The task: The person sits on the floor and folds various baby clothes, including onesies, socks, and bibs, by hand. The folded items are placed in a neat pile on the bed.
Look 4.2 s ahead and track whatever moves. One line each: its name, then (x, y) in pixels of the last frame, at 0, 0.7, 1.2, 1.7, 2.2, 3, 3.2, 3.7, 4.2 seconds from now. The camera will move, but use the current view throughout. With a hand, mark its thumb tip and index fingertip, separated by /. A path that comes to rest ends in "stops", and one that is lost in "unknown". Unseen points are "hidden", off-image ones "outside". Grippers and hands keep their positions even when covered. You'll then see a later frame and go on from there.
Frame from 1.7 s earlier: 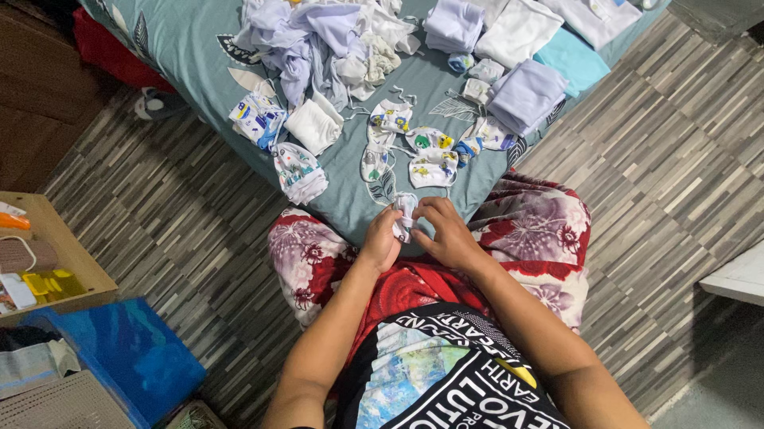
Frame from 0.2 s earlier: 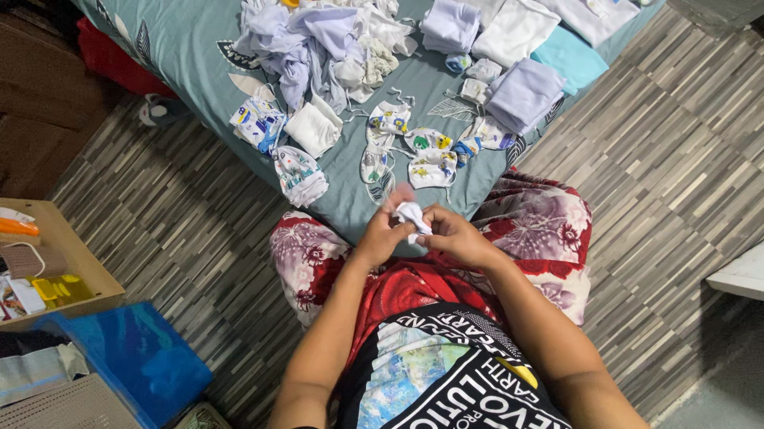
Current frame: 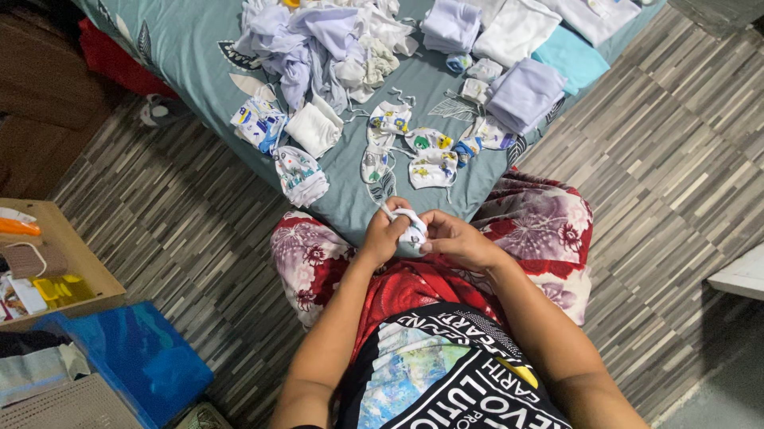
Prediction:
white baby mitten pair with strings: (411, 230) (407, 211) (410, 206) (419, 208) (421, 212) (423, 220) (421, 222) (418, 234) (421, 234)
left hand: (408, 218)/(410, 212) (399, 208)/(393, 202) (405, 208)/(398, 204) (418, 217)/(410, 211) (419, 218)/(415, 202) (417, 226)/(416, 216) (418, 229)/(415, 217) (414, 242)/(419, 229) (414, 246)/(414, 234)
right hand: (425, 246)/(418, 232) (423, 225)/(434, 226) (420, 229)/(431, 216) (433, 219)/(439, 211) (432, 208)/(428, 204) (428, 229)/(434, 217) (431, 231)/(434, 218) (436, 243)/(431, 229) (436, 251)/(435, 233)

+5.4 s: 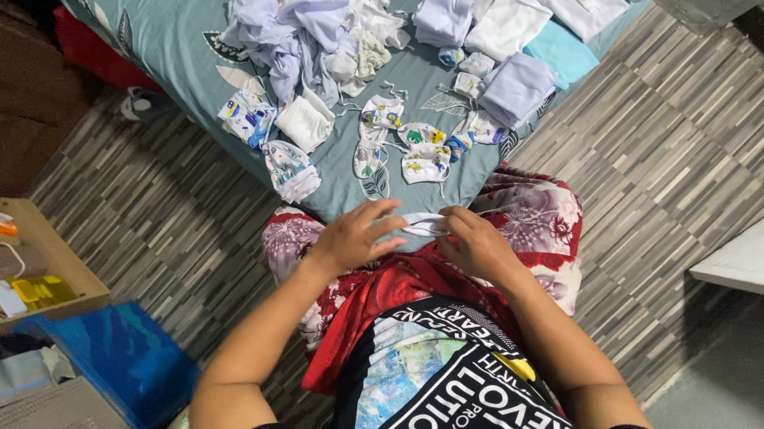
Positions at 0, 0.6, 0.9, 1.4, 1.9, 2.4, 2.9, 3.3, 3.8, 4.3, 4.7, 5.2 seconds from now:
white baby mitten pair with strings: (423, 224) (418, 227) (419, 229) (426, 226) (424, 213) (426, 194) (440, 87) (439, 74) stops
yellow and blue print baby mitten: (425, 164) (425, 164) (425, 164) (425, 164) (425, 164) (425, 164) (425, 164) (425, 164) (418, 165) (410, 191) stops
white baby mitten with green print: (368, 160) (368, 160) (368, 160) (368, 160) (368, 160) (368, 160) (368, 160) (368, 160) (368, 160) (378, 164) (381, 174) (380, 176)
left hand: (402, 242)/(400, 223) (406, 243)/(410, 232) (408, 243)/(408, 227) (415, 226)/(414, 216) (417, 212)/(418, 200) (405, 197)/(409, 184) (397, 199)/(396, 190) (396, 202)/(398, 193) (395, 195)/(391, 183) (379, 187)/(375, 182) (371, 183)/(370, 172) (373, 152)/(373, 144)
right hand: (440, 243)/(441, 225) (430, 248)/(423, 225) (431, 247)/(427, 228) (435, 229)/(440, 214) (434, 215)/(434, 209) (437, 195)/(436, 188) (448, 88)/(457, 79) (446, 84)/(454, 63) (421, 183)/(423, 172) (413, 217)/(407, 200) (438, 194)/(434, 183) (436, 193)/(433, 182)

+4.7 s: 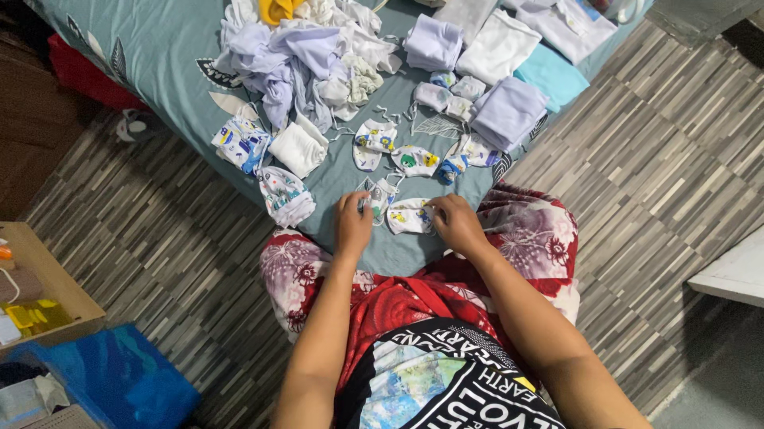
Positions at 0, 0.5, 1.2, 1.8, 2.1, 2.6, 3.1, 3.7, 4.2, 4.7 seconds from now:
yellow and blue print baby mitten: (376, 136) (376, 136) (378, 138) (370, 160) (369, 237) stops
white baby mitten with green print: (378, 203) (377, 208) (377, 208) (377, 208) (377, 208) (377, 208) (377, 208) (382, 196) (430, 144) (430, 143)
white baby mitten with purple and green print: (366, 157) (363, 159) (389, 185) (389, 185) (389, 185) (381, 185) (416, 142) (423, 149) hidden hidden
left hand: (368, 205)/(366, 194) (369, 174)/(369, 165) (384, 166)/(384, 154) (355, 157)/(362, 160) (347, 225)/(360, 220) (353, 224)/(362, 231) (354, 223)/(362, 228) (354, 222)/(363, 228) stops
right hand: (435, 216)/(431, 205) (433, 216)/(430, 204) (434, 212)/(430, 202) (431, 206)/(423, 191) (425, 189)/(419, 166) (384, 205)/(381, 186) (420, 164)/(418, 148) (394, 192)/(390, 180) (449, 140)/(448, 118) (413, 222)/(412, 198)

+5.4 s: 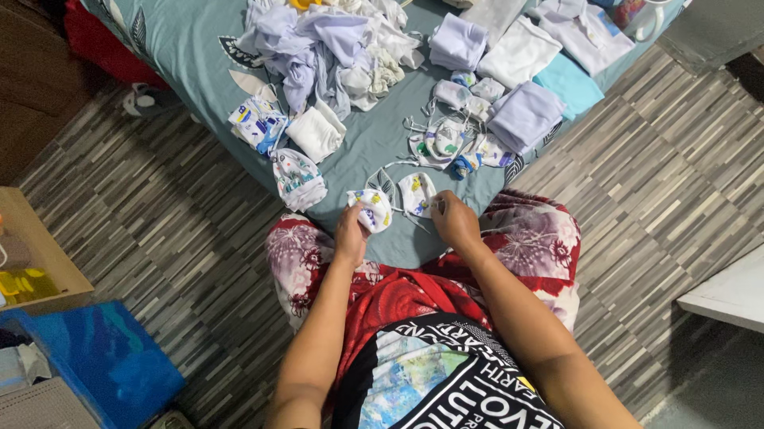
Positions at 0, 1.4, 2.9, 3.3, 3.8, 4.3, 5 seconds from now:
yellow and blue print baby mitten: (418, 194) (459, 203) (379, 208) (386, 210) stops
yellow and blue print baby mitten: (372, 210) (421, 192) (376, 210) (385, 210) stops
white baby mitten with green print: (448, 138) (448, 138) (448, 138) (448, 138) (448, 138) (446, 122) (444, 129)
rolled blue baby socks: (467, 163) (467, 163) (467, 163) (467, 163) (440, 184) stops
left hand: (357, 205)/(366, 199) (417, 202)/(406, 186) (372, 215)/(362, 207) (379, 209)/(371, 198) stops
right hand: (433, 209)/(437, 200) (465, 197)/(471, 179) (386, 192)/(381, 172) (428, 184)/(434, 168) (443, 165)/(450, 150) (451, 144)/(452, 132) (511, 151)/(516, 133)

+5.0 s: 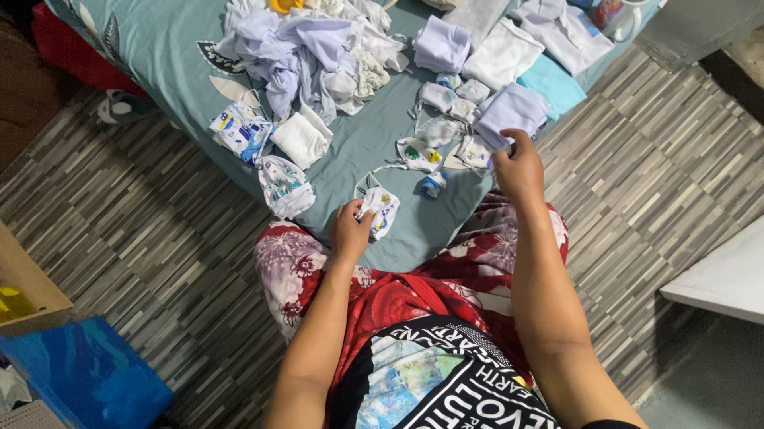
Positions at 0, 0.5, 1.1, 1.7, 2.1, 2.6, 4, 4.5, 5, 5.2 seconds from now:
left hand: (371, 212)/(362, 202) (370, 211)/(361, 201) (504, 294)/(504, 281) (498, 273)/(509, 260) (389, 231)/(385, 212) (371, 211)/(365, 209) (557, 369)/(579, 325) (602, 420)/(647, 388) (563, 291)/(571, 254) (570, 388)/(614, 343)
right hand: (499, 151)/(503, 133) (513, 162)/(521, 150) (474, 176)/(473, 180) (471, 173)/(473, 172) (432, 202)/(431, 192) (394, 204)/(397, 198) (595, 31)/(579, 32) unknown

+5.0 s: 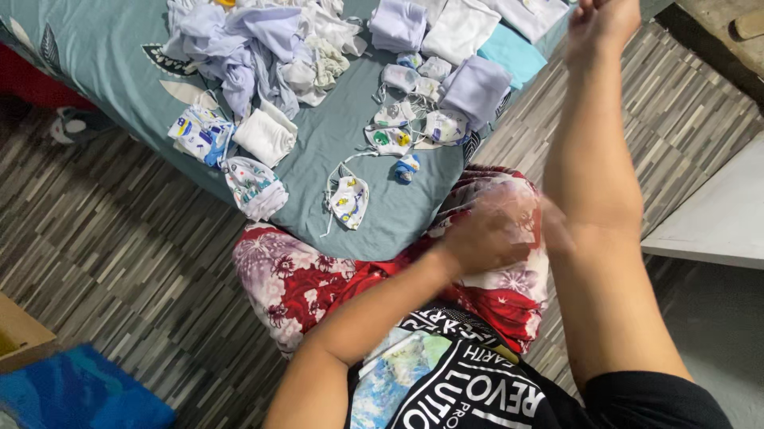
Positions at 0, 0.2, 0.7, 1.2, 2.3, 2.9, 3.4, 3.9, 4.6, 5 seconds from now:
yellow and blue print baby mitten: (345, 200) (345, 200) (345, 200) (345, 200) (345, 200) (345, 200) (341, 202) (339, 218) (340, 215) (341, 211)
left hand: (533, 252)/(535, 214) (546, 345)/(582, 296) (520, 232)/(531, 197) (539, 352)/(576, 310) (501, 314)/(495, 305) (397, 219)/(393, 202) (355, 219)/(352, 207) (348, 224)/(349, 212) (346, 215)/(334, 205) (343, 212)/(331, 202)
right hand: outside outside (536, 15)/(532, 15) (449, 37)/(444, 34) (445, 50)/(441, 48) (420, 109)/(415, 103) (374, 212)/(361, 197) (368, 219)/(363, 208) (361, 209)/(363, 191) (372, 211)/(372, 195)

